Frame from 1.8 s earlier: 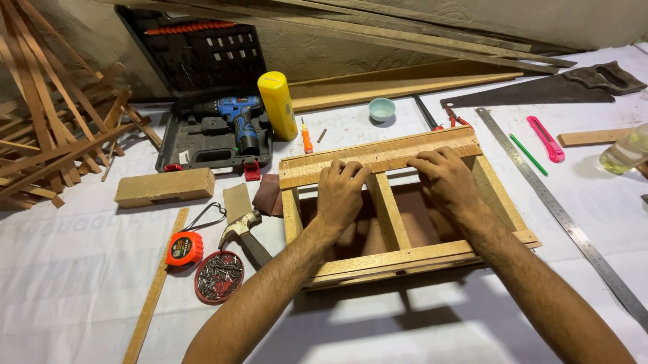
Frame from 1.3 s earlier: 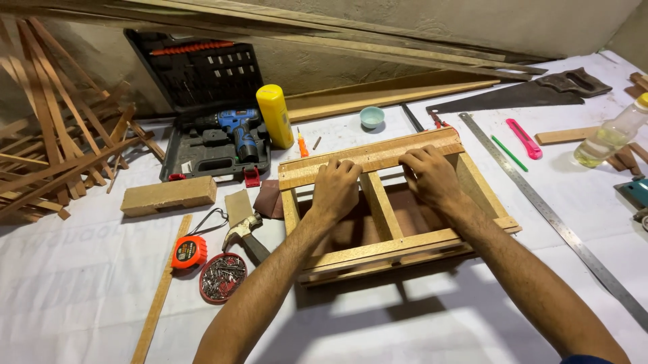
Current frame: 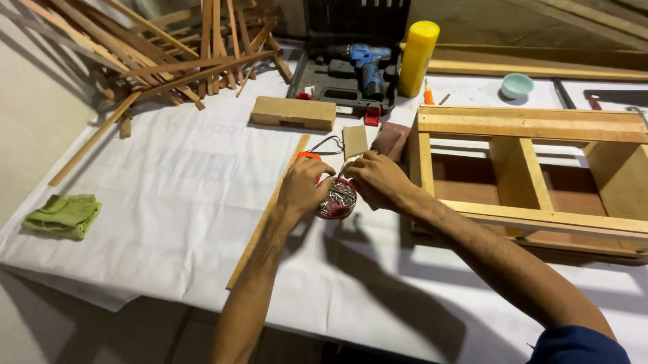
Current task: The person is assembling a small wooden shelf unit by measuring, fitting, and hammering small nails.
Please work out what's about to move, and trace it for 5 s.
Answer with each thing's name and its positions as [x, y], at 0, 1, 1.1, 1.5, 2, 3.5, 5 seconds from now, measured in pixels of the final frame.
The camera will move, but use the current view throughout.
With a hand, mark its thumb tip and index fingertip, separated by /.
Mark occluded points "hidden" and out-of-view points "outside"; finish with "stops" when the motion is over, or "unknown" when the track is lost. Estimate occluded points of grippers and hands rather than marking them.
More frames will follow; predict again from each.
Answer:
claw hammer with black handle: [354, 162] [354, 162] [354, 162] [354, 162] [354, 162] [349, 159] [588, 106]
left hand: [331, 178]/[331, 173] [307, 193]/[308, 186] [306, 193]/[307, 185] [309, 193]/[309, 187] [312, 189]/[311, 182] [322, 180]/[318, 178] [529, 125]/[525, 125]
right hand: [352, 182]/[347, 174] [322, 189]/[316, 182] [320, 190]/[315, 184] [325, 189]/[317, 181] [324, 185]/[319, 178] [349, 171]/[359, 163] [583, 107]/[571, 112]

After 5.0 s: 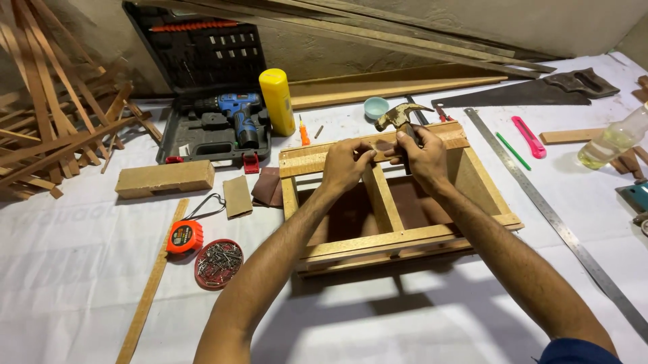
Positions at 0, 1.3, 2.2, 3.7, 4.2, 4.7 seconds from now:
claw hammer with black handle: [406, 131] [406, 142] [406, 136] [411, 140] [407, 148] [405, 147]
left hand: [373, 152]/[372, 152] [380, 163]/[372, 159] [381, 163]/[371, 162] [381, 164]/[373, 164] [377, 165]/[371, 162] [371, 163]/[363, 152]
right hand: [401, 133]/[397, 137] [405, 149]/[406, 141] [405, 143]/[407, 137] [410, 150]/[412, 138] [407, 157]/[409, 152] [404, 157]/[405, 142]

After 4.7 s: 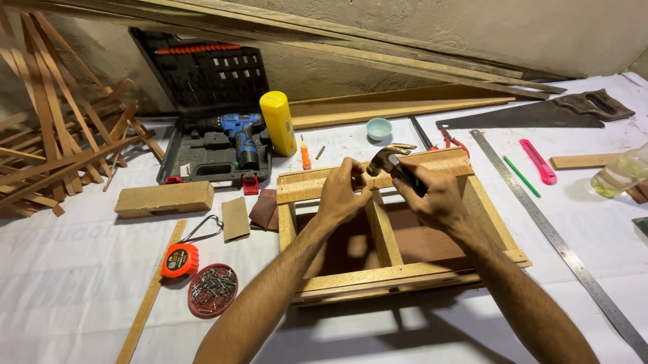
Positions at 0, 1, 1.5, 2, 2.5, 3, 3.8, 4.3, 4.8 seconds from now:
claw hammer with black handle: [401, 171] [402, 169] [397, 177] [400, 171] [396, 174] [398, 174] [272, 253] [183, 303] [216, 268]
left hand: [367, 185]/[360, 173] [364, 188]/[360, 174] [364, 190]/[359, 171] [365, 190]/[359, 172] [362, 189]/[361, 169] [366, 192]/[362, 168] [266, 242]/[266, 228] [195, 273]/[196, 262] [211, 280]/[209, 274]
right hand: [400, 181]/[401, 166] [403, 177]/[405, 162] [400, 185]/[395, 173] [400, 180]/[401, 165] [395, 184]/[393, 177] [398, 182]/[400, 175] [291, 243]/[288, 223] [204, 296]/[216, 267] [230, 266]/[244, 252]

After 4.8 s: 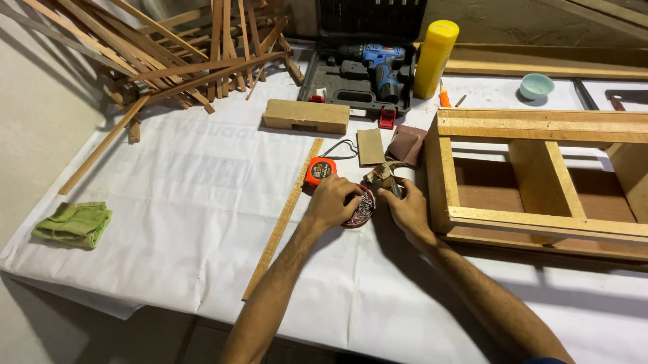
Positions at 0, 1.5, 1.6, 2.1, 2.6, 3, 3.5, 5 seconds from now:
claw hammer with black handle: [389, 184] [385, 183] [385, 183] [385, 183] [385, 183] [385, 183] [388, 180] [437, 169]
left hand: [361, 199]/[358, 194] [341, 200]/[342, 194] [341, 200]/[342, 194] [339, 196]/[340, 186] [349, 193]/[347, 187] [348, 193]/[346, 192] [349, 192]/[346, 189] [381, 182]/[379, 178]
right hand: [380, 190]/[390, 182] [352, 214]/[345, 203] [352, 213]/[345, 203] [348, 194]/[347, 188] [354, 192]/[354, 185] [357, 193]/[355, 183] [373, 191]/[384, 179] [429, 186]/[449, 174]

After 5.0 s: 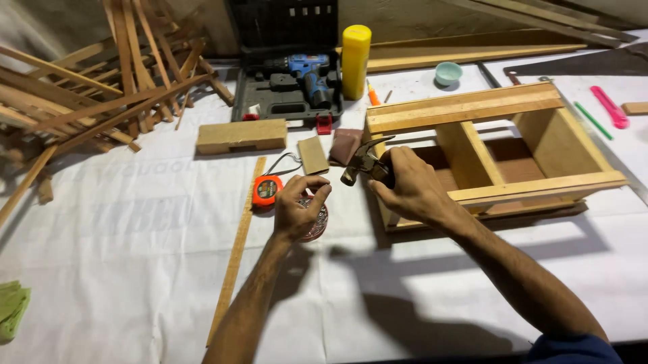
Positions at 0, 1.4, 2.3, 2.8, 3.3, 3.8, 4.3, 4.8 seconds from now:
claw hammer with black handle: [375, 168] [615, 87] [608, 90] [647, 83] outside [639, 85] [631, 88] [625, 91]
left hand: [328, 188]/[326, 184] [568, 100]/[563, 103] [567, 110]/[562, 106] [566, 112]/[556, 108] [562, 111]/[554, 108] [562, 111]/[556, 108] [556, 113]/[554, 96] [555, 113]/[552, 96]
right hand: [373, 183]/[389, 168] [568, 110]/[594, 99] [569, 110]/[593, 96] [613, 104]/[622, 88] [614, 103]/[618, 99] [607, 106]/[611, 106] [599, 109]/[601, 109] [598, 113]/[607, 96]

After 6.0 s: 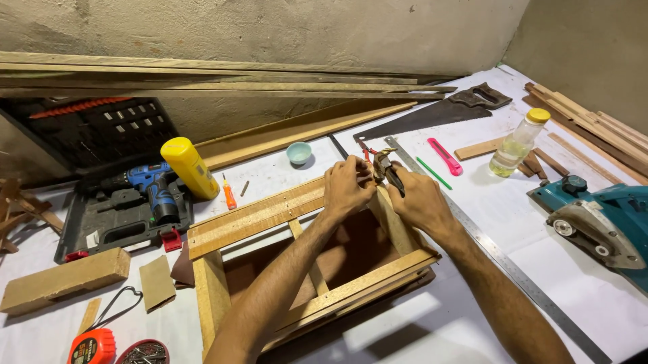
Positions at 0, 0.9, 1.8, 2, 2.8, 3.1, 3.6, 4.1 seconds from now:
claw hammer with black handle: [391, 175] [372, 201] [182, 344] outside outside outside [108, 359] [107, 356]
left hand: [370, 183]/[364, 171] [334, 211]/[334, 199] outside/[135, 348] outside outside outside outside outside
right hand: [392, 186]/[394, 172] [367, 213]/[364, 196] [172, 361]/[181, 349] outside outside/[100, 360] outside/[96, 360] outside/[108, 355] outside/[104, 350]

